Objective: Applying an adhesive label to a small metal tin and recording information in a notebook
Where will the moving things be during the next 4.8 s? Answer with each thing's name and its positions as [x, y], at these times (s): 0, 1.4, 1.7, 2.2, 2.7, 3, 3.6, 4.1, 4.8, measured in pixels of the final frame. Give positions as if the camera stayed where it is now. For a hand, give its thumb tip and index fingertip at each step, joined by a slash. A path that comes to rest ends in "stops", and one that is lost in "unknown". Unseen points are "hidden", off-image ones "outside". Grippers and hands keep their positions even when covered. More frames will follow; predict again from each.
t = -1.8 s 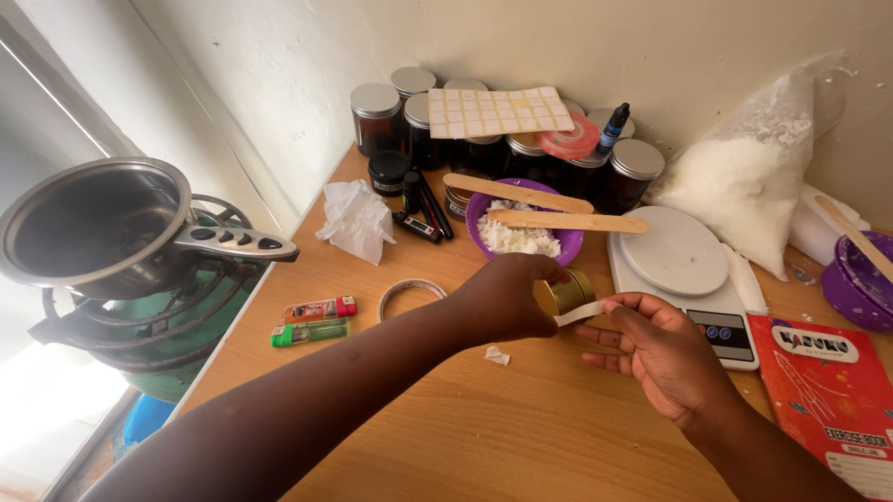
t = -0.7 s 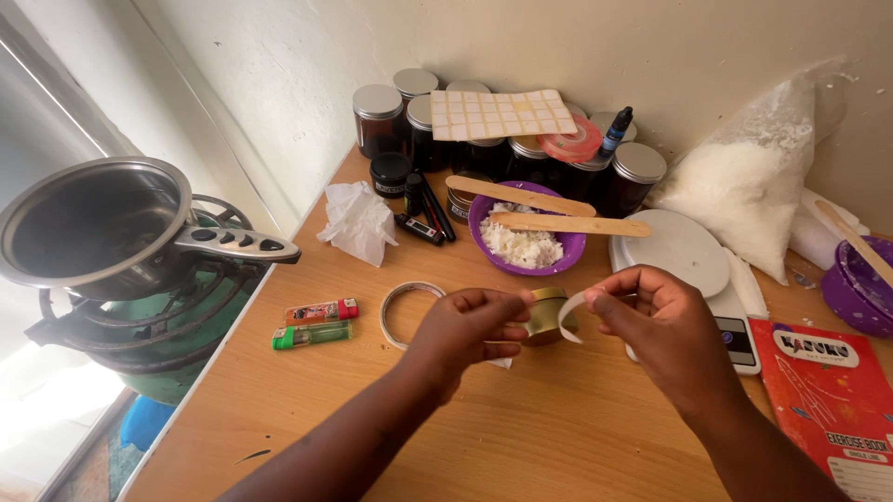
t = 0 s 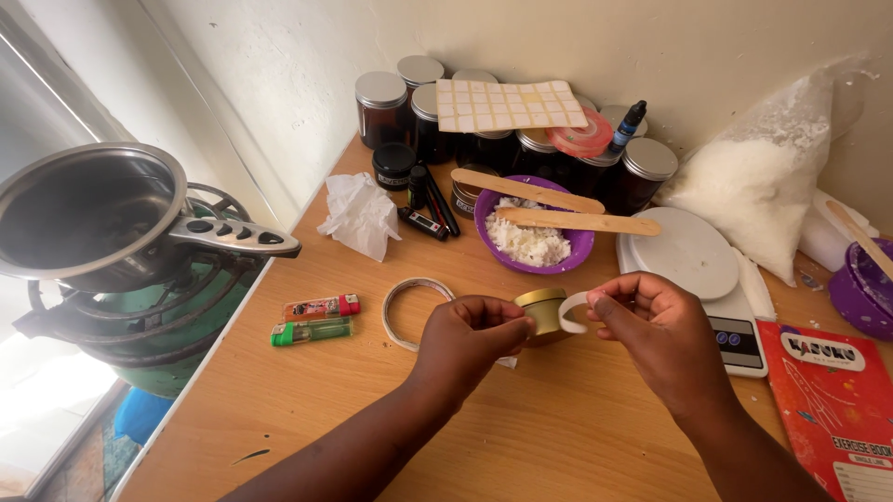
small gold metal tin: [543, 315] [543, 315] [543, 315] [543, 315] [543, 315] [559, 311] [554, 294] stops
white adhesive label strip: [567, 308] [549, 299] [545, 306] [549, 308] [559, 309] stops
left hand: [539, 332]/[521, 321] [522, 317]/[524, 319] [506, 319]/[510, 323] [512, 318]/[514, 322] [529, 312]/[518, 320] [538, 298]/[527, 309] [524, 306]/[514, 311] stops

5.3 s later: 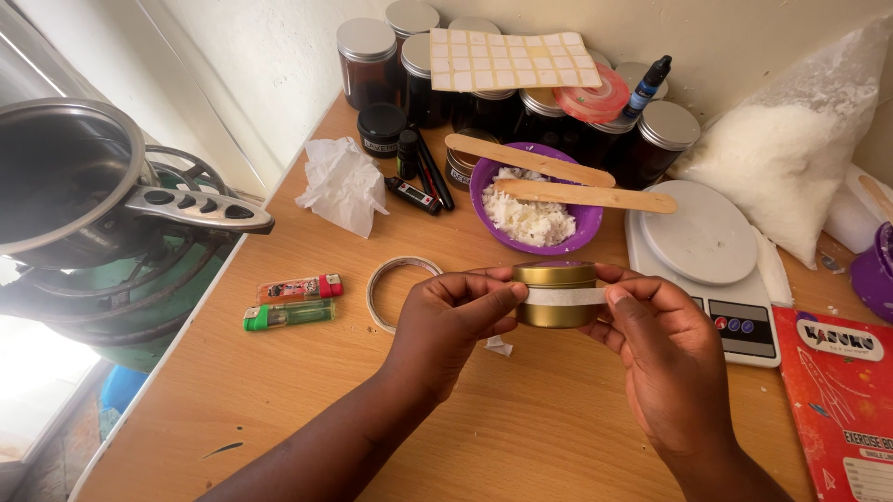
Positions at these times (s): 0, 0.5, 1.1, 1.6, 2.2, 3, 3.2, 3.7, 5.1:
small gold metal tin: [557, 294] [559, 300] [562, 302] [554, 302] [536, 302] [532, 296] [531, 293] [534, 296] [541, 306]
white adhesive label strip: [564, 296] [565, 301] [561, 307] [553, 304] [543, 303] [546, 316] [542, 306] stops
left hand: [520, 292]/[511, 301] [519, 298]/[519, 275] [520, 304]/[538, 271] [513, 304]/[523, 283] [523, 305]/[539, 282] [533, 328]/[532, 260] [523, 316]/[530, 260] [523, 314]/[528, 269] [517, 308]/[499, 288]
right hand: [619, 294]/[612, 299] [622, 296]/[612, 291] [619, 301]/[630, 261] [599, 290]/[577, 262] [591, 308]/[587, 288] [574, 331]/[572, 317] [593, 325]/[578, 304] [549, 342]/[580, 261] [576, 303]/[539, 265]

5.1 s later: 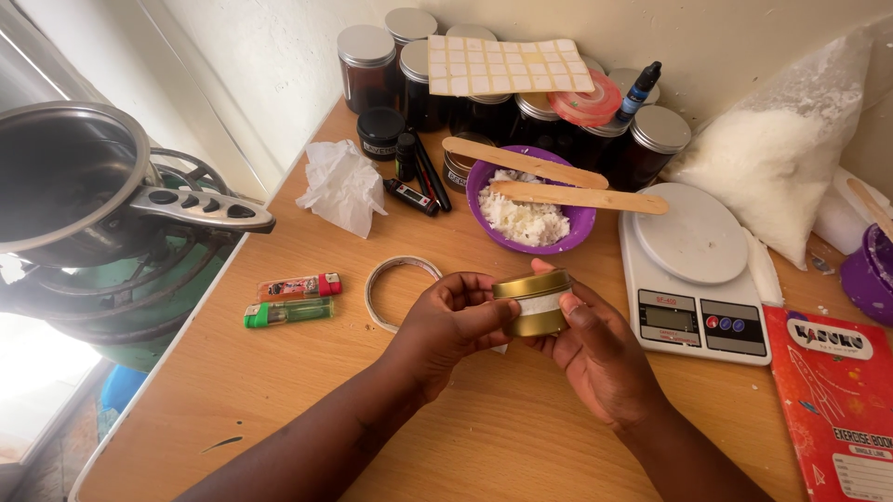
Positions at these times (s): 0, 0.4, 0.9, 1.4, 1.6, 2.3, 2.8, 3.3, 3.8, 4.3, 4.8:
white adhesive label strip: [539, 304] [552, 297] [566, 308] [574, 320] [574, 317] [572, 318] [571, 318] [570, 318] [565, 308] stops
left hand: [512, 306]/[495, 287] [525, 312]/[502, 280] [520, 337]/[528, 276] [524, 347]/[532, 292] [527, 345]/[531, 294] [528, 342]/[531, 294] [529, 340]/[531, 294] [528, 340]/[527, 292] [524, 339]/[521, 284] [529, 340]/[529, 293] [526, 334]/[524, 286]
right hand: [569, 301]/[534, 264] [585, 287]/[537, 267] [573, 317]/[579, 267] [568, 328]/[578, 275] [568, 330]/[579, 276] [566, 328]/[576, 272] [575, 321]/[577, 273] [566, 328]/[576, 271] [573, 322]/[573, 266] [563, 323]/[572, 272] [581, 315]/[571, 270]

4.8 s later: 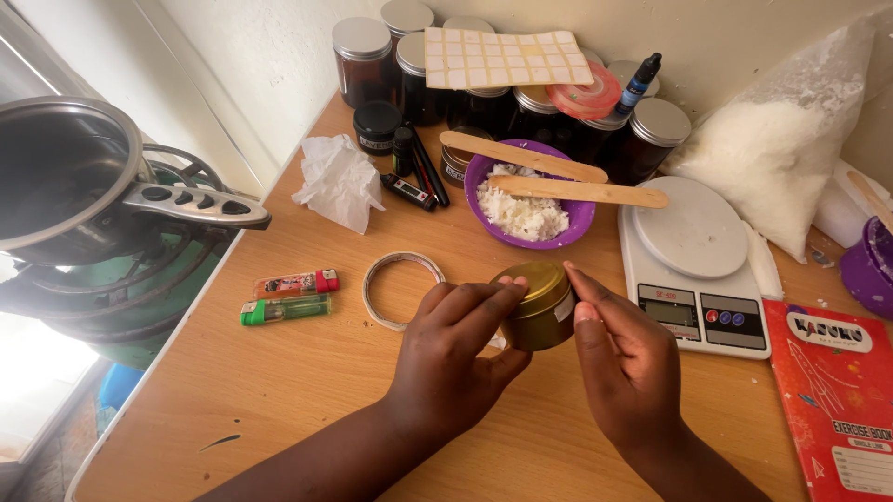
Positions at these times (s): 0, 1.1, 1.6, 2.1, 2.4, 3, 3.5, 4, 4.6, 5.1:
small gold metal tin: [537, 305] [489, 264] [490, 253] [489, 256] [488, 255] [501, 274] [496, 267] [508, 277] stops
white adhesive label strip: [564, 307] [490, 267] [493, 253] [493, 259] [491, 258] [501, 281] [496, 272] [508, 280] stops
small white tape scrap: [497, 340] [486, 336] [486, 340] [486, 339] [490, 341] [488, 338] [525, 325] hidden hidden [553, 276]
left hand: [523, 331]/[522, 282] [500, 296]/[470, 234] [494, 293]/[469, 235] [487, 289]/[472, 232] [485, 288]/[473, 232] [504, 308]/[486, 234] [499, 304]/[482, 230] [504, 312]/[493, 243] [504, 319]/[498, 251] [501, 318]/[497, 251]
right hand: [579, 311]/[569, 265] [492, 359]/[489, 341] [491, 345]/[487, 336] [494, 342]/[491, 338] [497, 352]/[501, 344] [493, 338]/[494, 336] [533, 336]/[535, 332] [524, 310]/[542, 317] [550, 291]/[549, 265] [560, 278]/[555, 259]

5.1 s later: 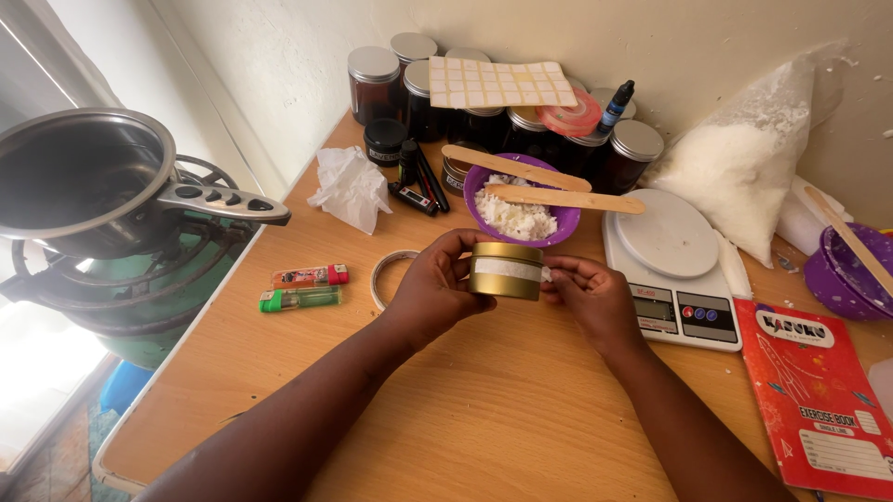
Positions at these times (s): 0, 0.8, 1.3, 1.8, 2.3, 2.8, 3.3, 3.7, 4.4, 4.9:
small gold metal tin: [507, 271] [503, 265] [520, 287] [506, 296] stops
white adhesive label strip: [508, 269] [501, 257] [520, 283] [509, 288] stops
small white tape scrap: [546, 275] [563, 259] [575, 248] stops
black pen: [434, 183] [434, 183] [434, 183] [430, 155] [438, 164] [434, 157] [593, 271] [587, 268] [607, 259] [580, 285]
left hand: [500, 306]/[496, 246] [497, 303]/[486, 252] [504, 326]/[500, 267] [453, 205]/[466, 201] [446, 218]/[447, 207] [431, 204]/[414, 194] [561, 285]/[562, 279] [532, 294]/[515, 245] [537, 296]/[521, 230] [535, 299]/[530, 225]
right hand: [552, 275]/[547, 259] [622, 250]/[610, 230] [550, 277]/[531, 257] [573, 267]/[553, 255] [560, 275]/[545, 264] [573, 274]/[559, 259] [593, 259]/[561, 259] [635, 250]/[605, 258] [602, 267]/[608, 253] [546, 299]/[555, 281]

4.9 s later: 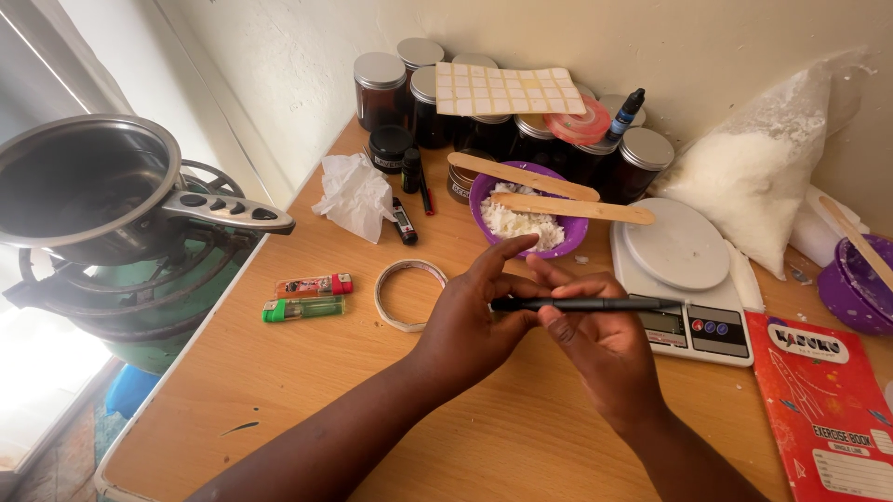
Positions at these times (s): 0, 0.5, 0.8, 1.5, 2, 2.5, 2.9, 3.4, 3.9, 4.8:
black pen: [586, 304] [578, 280] [547, 245] [529, 261] [516, 253] [513, 250] [512, 254] [512, 254] [514, 243] [538, 305]
red exercise book: [827, 404] [827, 404] [816, 411] [761, 468] [737, 450] [731, 452] [722, 462] [728, 460] [733, 444] [663, 433]
white digital kitchen scale: [679, 279] [679, 279] [679, 279] [679, 279] [643, 280] [679, 283] stops
left hand: [540, 316]/[535, 240] [544, 307]/[532, 242] [520, 283]/[507, 242] [504, 294]/[498, 259] [495, 286]/[487, 255] [492, 284]/[484, 254] [492, 284]/[485, 256] [493, 287]/[487, 258] [496, 287]/[510, 261] [588, 373]/[553, 353]
right hand: [551, 316]/[560, 298] [587, 309]/[572, 258] [787, 317]/[780, 296] [742, 447]/[758, 449] [625, 359]/[643, 273] [695, 440]/[681, 383] [671, 454]/[690, 406] [655, 429]/[687, 399] [746, 466]/[767, 460] outside/[637, 473]

